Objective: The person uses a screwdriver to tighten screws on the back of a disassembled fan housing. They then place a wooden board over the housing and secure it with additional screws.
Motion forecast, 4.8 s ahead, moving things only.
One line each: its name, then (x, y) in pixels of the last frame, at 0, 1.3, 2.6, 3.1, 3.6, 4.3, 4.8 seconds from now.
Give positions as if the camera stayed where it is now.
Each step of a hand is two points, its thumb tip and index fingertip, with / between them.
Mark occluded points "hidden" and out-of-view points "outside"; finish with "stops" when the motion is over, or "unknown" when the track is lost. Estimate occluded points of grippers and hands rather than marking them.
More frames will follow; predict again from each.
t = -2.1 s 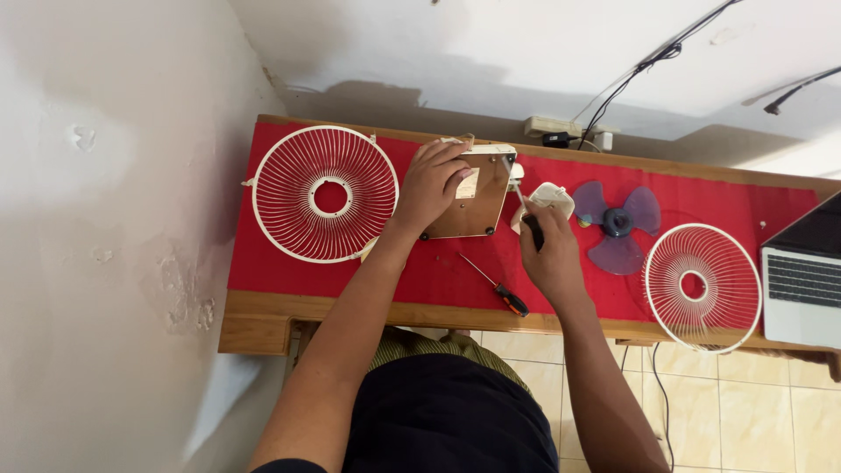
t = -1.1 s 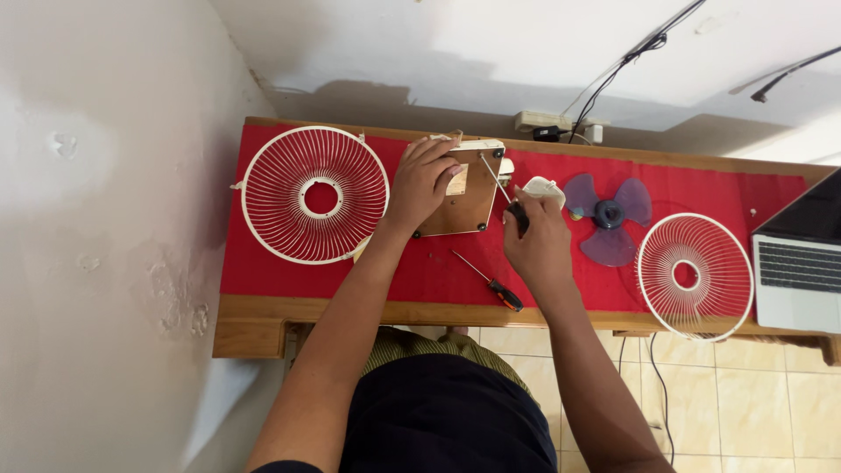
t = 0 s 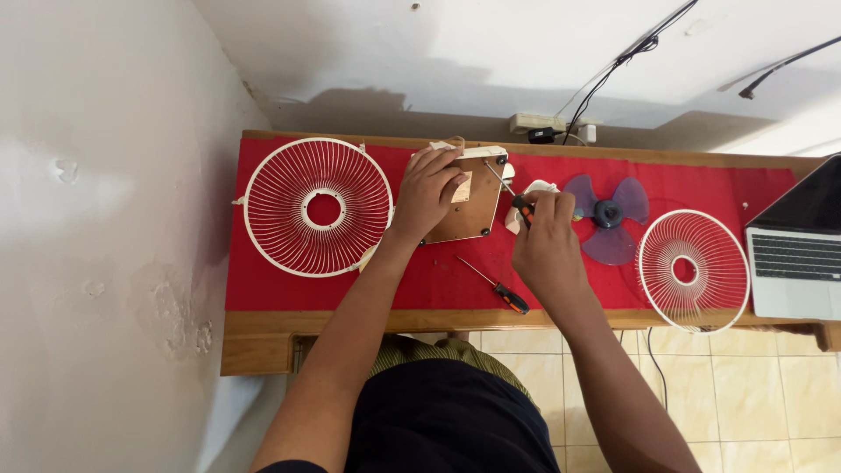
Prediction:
right hand: (522, 219)/(529, 197) (519, 205)/(548, 216) (519, 218)/(550, 224) (519, 208)/(544, 218) (525, 234)/(523, 217) (512, 217)/(538, 218) (522, 211)/(547, 220)

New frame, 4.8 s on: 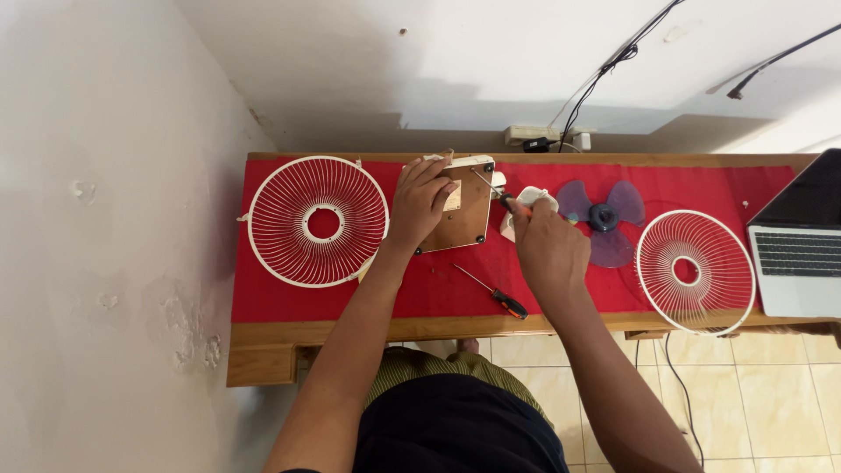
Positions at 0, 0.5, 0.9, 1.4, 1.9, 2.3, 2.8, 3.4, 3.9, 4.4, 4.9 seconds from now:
screwdriver with black and orange handle: (505, 200) (500, 197) (504, 197) (503, 198) (500, 204) (500, 208) (526, 229) (511, 242) (464, 180) (457, 162) (458, 153)
left hand: (454, 184)/(448, 185) (454, 185)/(448, 185) (456, 186)/(450, 185) (456, 185)/(449, 183) (455, 186)/(449, 184) (456, 188)/(449, 186) (456, 222)/(459, 216) (468, 267)/(470, 259) (436, 202)/(419, 162) stops
right hand: (512, 210)/(537, 219) (498, 205)/(526, 214) (509, 198)/(529, 210) (509, 201)/(518, 211) (498, 210)/(512, 215) (510, 207)/(510, 221) (509, 236)/(508, 252) (482, 259)/(495, 263) (443, 188)/(450, 185) (438, 179)/(454, 183) (447, 173)/(456, 172)

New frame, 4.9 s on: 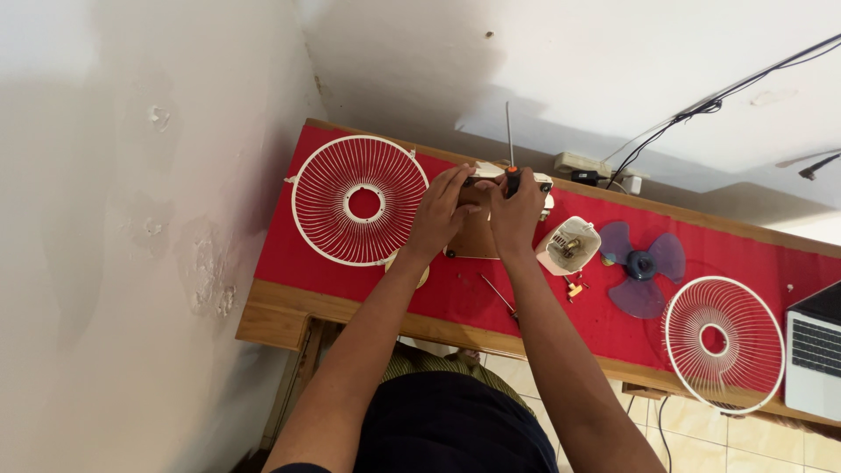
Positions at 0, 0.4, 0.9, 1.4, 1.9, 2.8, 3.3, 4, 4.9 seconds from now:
screwdriver with black and orange handle: (513, 166) (507, 161) (515, 222) (519, 236) (509, 235) (506, 238) (505, 236) (503, 234) (507, 226)
left hand: (476, 207)/(470, 167) (477, 206)/(470, 166) (480, 206)/(471, 165) (483, 207)/(471, 166) (481, 204)/(471, 165) (479, 193)/(476, 167) (484, 189)/(482, 181) (477, 188)/(469, 174) (485, 198)/(484, 208)
right hand: (496, 183)/(506, 184) (496, 183)/(505, 179) (517, 231)/(529, 221) (517, 247)/(524, 232) (511, 242)/(517, 232) (514, 239)/(507, 227) (516, 231)/(501, 225) (519, 241)/(510, 241) (507, 252)/(512, 231)

